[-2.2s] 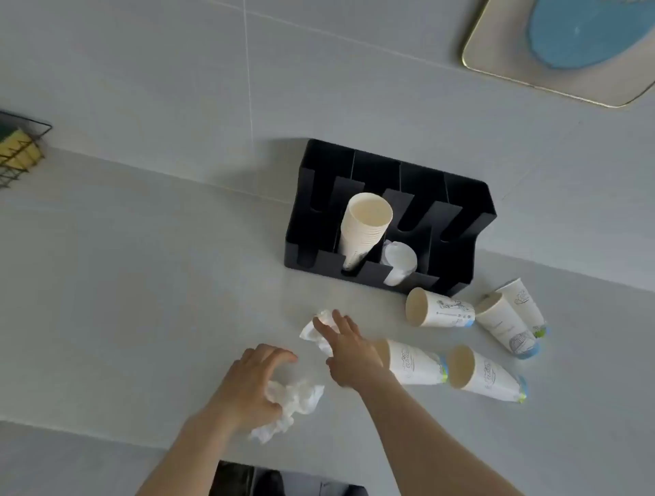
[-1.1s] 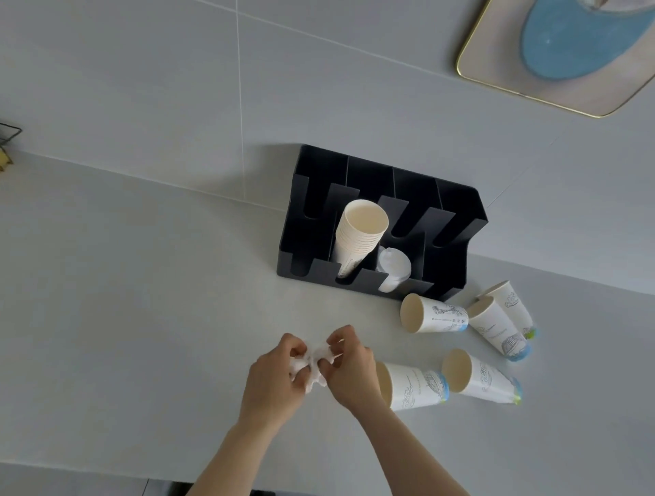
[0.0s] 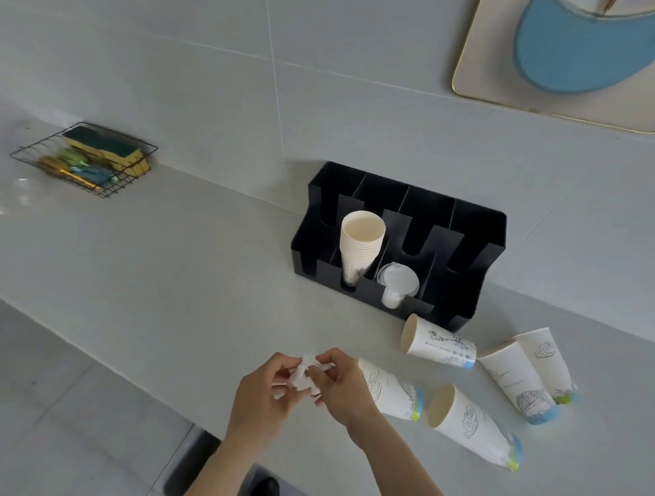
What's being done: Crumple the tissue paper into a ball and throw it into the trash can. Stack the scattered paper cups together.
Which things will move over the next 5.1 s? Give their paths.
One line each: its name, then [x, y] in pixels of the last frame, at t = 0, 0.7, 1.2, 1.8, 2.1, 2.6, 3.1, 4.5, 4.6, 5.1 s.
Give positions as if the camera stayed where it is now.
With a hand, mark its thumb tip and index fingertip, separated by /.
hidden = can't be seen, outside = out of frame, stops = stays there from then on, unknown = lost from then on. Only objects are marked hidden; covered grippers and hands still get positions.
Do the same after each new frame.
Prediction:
larger white tissue: [302, 375] [194, 424] [186, 483] [194, 473] [190, 462] [190, 462] hidden hidden hidden hidden
smaller white tissue: [309, 375] [192, 426] [182, 480] [195, 472] [192, 462] [192, 462] hidden hidden hidden hidden
white printed paper cup: [389, 393] [389, 393] [389, 393] [389, 393] [389, 393] [389, 393] [389, 393] [356, 360] [359, 364] [347, 362]
white printed paper cup: [473, 428] [473, 428] [473, 428] [473, 428] [473, 428] [473, 428] [473, 428] [444, 378] [447, 359] [371, 330]
left hand: [309, 387]/[305, 372] [153, 444]/[154, 425] [141, 486]/[131, 483] [149, 488]/[140, 469] [125, 488]/[116, 461] [85, 418]/[75, 381] [256, 368]/[255, 317] [375, 382]/[381, 327] [379, 390]/[380, 326] [354, 401]/[352, 310]
right hand: [312, 369]/[314, 372] [174, 426]/[165, 421] [150, 486]/[139, 473] [169, 480]/[181, 445] [163, 475]/[171, 437] [126, 417]/[126, 379] [293, 364]/[304, 326] [419, 395]/[459, 349] [419, 374]/[467, 334] [356, 354]/[404, 305]

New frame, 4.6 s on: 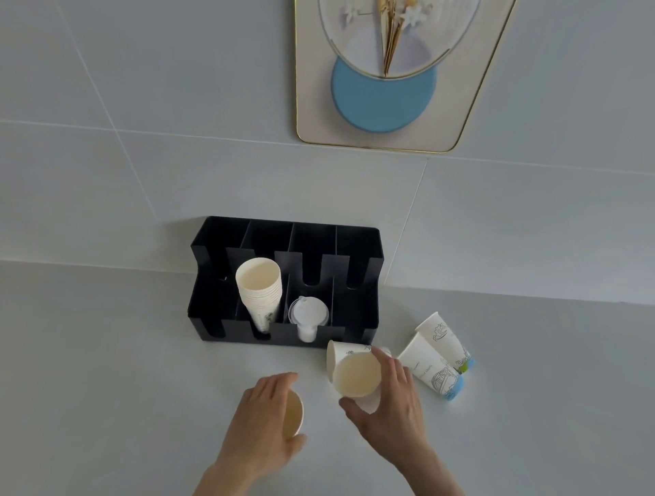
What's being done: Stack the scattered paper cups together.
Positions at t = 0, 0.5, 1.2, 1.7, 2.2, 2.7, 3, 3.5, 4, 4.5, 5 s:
white printed paper cup: [292, 414] [280, 418] [289, 420] [288, 419] [294, 415] [296, 415] [298, 413] [305, 406] [304, 405] [298, 411] [306, 405]
white printed paper cup: [359, 379] [261, 382] [262, 404] [267, 399] [267, 400] hidden hidden hidden hidden hidden hidden
white printed paper cup: [350, 354] [350, 354] [357, 361] [362, 375] [343, 350] [300, 406] [302, 407] [306, 400] [305, 399] [293, 405] hidden
white printed paper cup: [430, 366] [430, 366] [430, 366] [430, 366] [430, 366] [430, 366] [430, 366] [415, 356] [403, 404] [308, 375] [303, 395]
left hand: [312, 437]/[298, 369] [290, 460]/[264, 365] [288, 448]/[275, 378] [291, 447]/[276, 377] [293, 443]/[277, 374] [291, 441]/[274, 367] [297, 440]/[280, 368] [308, 435]/[292, 366] [310, 435]/[291, 366] [312, 435]/[291, 370] [311, 431]/[290, 362]
right hand: [342, 404]/[371, 348] [274, 415]/[307, 345] [323, 380]/[336, 347] [338, 404]/[322, 353] [314, 354]/[350, 309] [268, 422]/[301, 363] [283, 410]/[309, 367] [402, 381]/[422, 337] [381, 396]/[408, 356] [293, 404]/[320, 334] [293, 415]/[319, 359]

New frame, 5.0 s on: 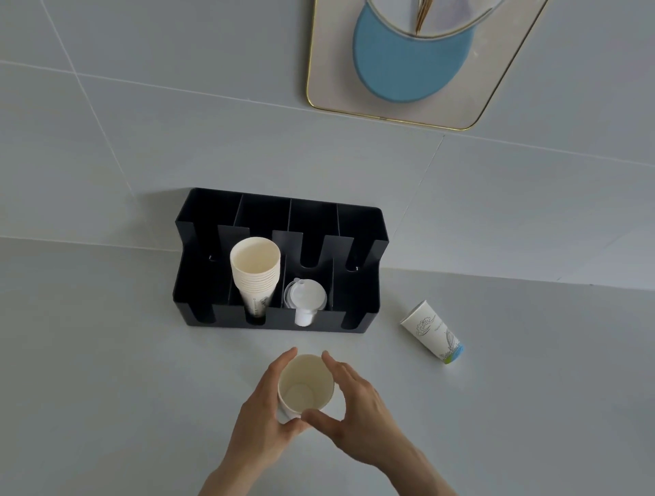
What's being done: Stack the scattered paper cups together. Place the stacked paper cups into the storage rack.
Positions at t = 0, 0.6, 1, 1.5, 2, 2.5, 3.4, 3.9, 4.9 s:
white printed paper cup: [303, 392] [304, 389] [305, 388] [304, 391] [302, 397] [304, 397] [291, 288] [249, 209] [252, 262]
white printed paper cup: [432, 332] [427, 321] [412, 352] [347, 337] [302, 387] [304, 387] [288, 256] [241, 171] [246, 239]
left hand: [317, 422]/[293, 352] [318, 424]/[293, 355] [319, 424]/[294, 354] [317, 427]/[296, 355] [305, 444]/[285, 354] [281, 371]/[283, 384] [266, 220]/[272, 243] [218, 129]/[226, 158] [229, 243]/[234, 243]
right hand: [302, 410]/[324, 348] [417, 342]/[440, 316] [399, 362]/[426, 342] [337, 369]/[357, 321] [318, 422]/[342, 372] [339, 383]/[332, 386] [329, 232]/[320, 249] [287, 147]/[285, 170] [279, 248]/[272, 244]

